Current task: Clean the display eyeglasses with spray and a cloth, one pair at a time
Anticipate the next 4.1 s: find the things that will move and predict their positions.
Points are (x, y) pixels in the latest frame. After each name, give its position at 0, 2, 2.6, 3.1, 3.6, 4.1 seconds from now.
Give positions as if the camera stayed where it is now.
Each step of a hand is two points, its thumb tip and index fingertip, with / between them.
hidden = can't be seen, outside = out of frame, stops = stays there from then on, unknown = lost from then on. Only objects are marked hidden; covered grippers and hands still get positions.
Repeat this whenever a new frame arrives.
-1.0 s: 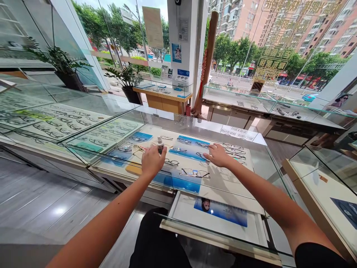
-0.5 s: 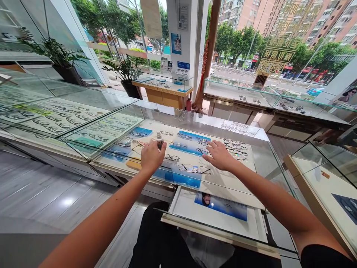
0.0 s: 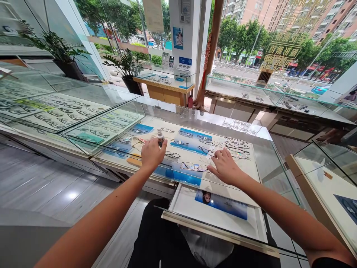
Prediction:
thin dark-framed eyeglasses: hidden hidden hidden (191, 183) (209, 142) (206, 135)

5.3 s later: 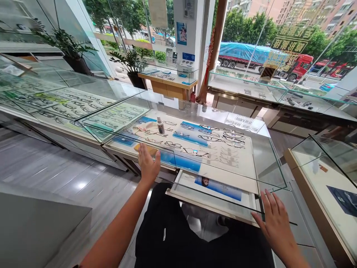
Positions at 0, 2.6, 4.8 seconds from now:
plain white drawer with glass front: hidden (131, 178) (116, 187)
black phone: hidden (141, 177) (135, 192)
left hand: (158, 151)/(145, 143) (140, 204)/(139, 204) (171, 144)/(173, 145)
right hand: (253, 213)/(261, 193) (252, 180)/(262, 162) (252, 181)/(261, 162)

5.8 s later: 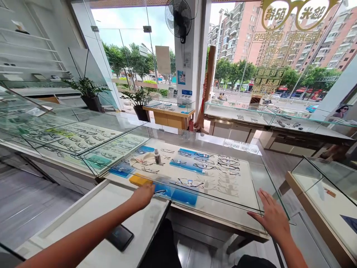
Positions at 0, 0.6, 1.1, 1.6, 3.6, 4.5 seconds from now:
black round-framed eyeglasses: (160, 193) (182, 185) (191, 158) (186, 162) (183, 161) (183, 161)
dark slim eyeglasses: (178, 163) hidden hidden hidden (170, 169) (170, 195)
left hand: (150, 195)/(155, 192) (172, 181)/(174, 181) (183, 159)/(184, 159) (183, 161)/(183, 161) (173, 172)/(173, 168) (156, 225)/(166, 198)

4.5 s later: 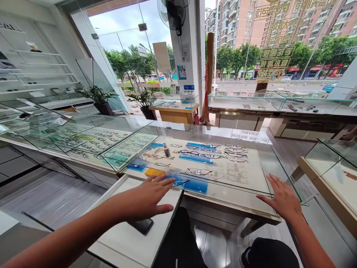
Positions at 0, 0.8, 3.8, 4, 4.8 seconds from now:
dark slim eyeglasses: (180, 182) (190, 146) stops
dark wire-framed eyeglasses: hidden hidden hidden (170, 193) (192, 143)
left hand: (170, 207)/(176, 184) (195, 157)/(192, 151) unknown

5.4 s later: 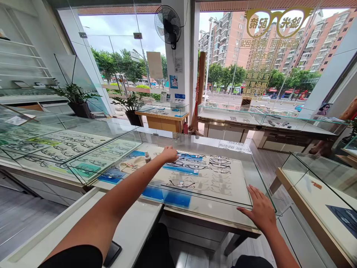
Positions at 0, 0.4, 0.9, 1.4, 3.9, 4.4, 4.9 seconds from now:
left hand: (178, 157)/(177, 158) (173, 172)/(173, 170) (76, 248)/(90, 235) unknown

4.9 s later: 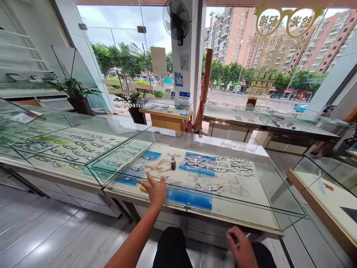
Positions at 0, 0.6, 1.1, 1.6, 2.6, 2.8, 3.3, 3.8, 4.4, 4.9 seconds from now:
thin-rimmed eyeglasses with tag: (208, 188) (208, 188) (208, 188) (208, 188) (212, 183) (215, 176) (226, 138) (218, 139) (219, 140) (217, 143)
left hand: (164, 176)/(147, 173) (164, 175)/(148, 170) (166, 175)/(149, 170) (164, 176)/(145, 173) (212, 181)/(210, 183) (216, 175)/(213, 177) (229, 136)/(226, 138) (217, 139)/(217, 139) (218, 142)/(216, 143) (217, 142)/(216, 144)
right hand: (240, 228)/(239, 229) (270, 198)/(271, 192) (269, 198)/(270, 190) (269, 198)/(269, 189) (269, 198)/(269, 188) (269, 198)/(268, 188) (253, 158)/(259, 161) (219, 142)/(220, 138) (218, 144)/(219, 147) (219, 143)/(220, 147)

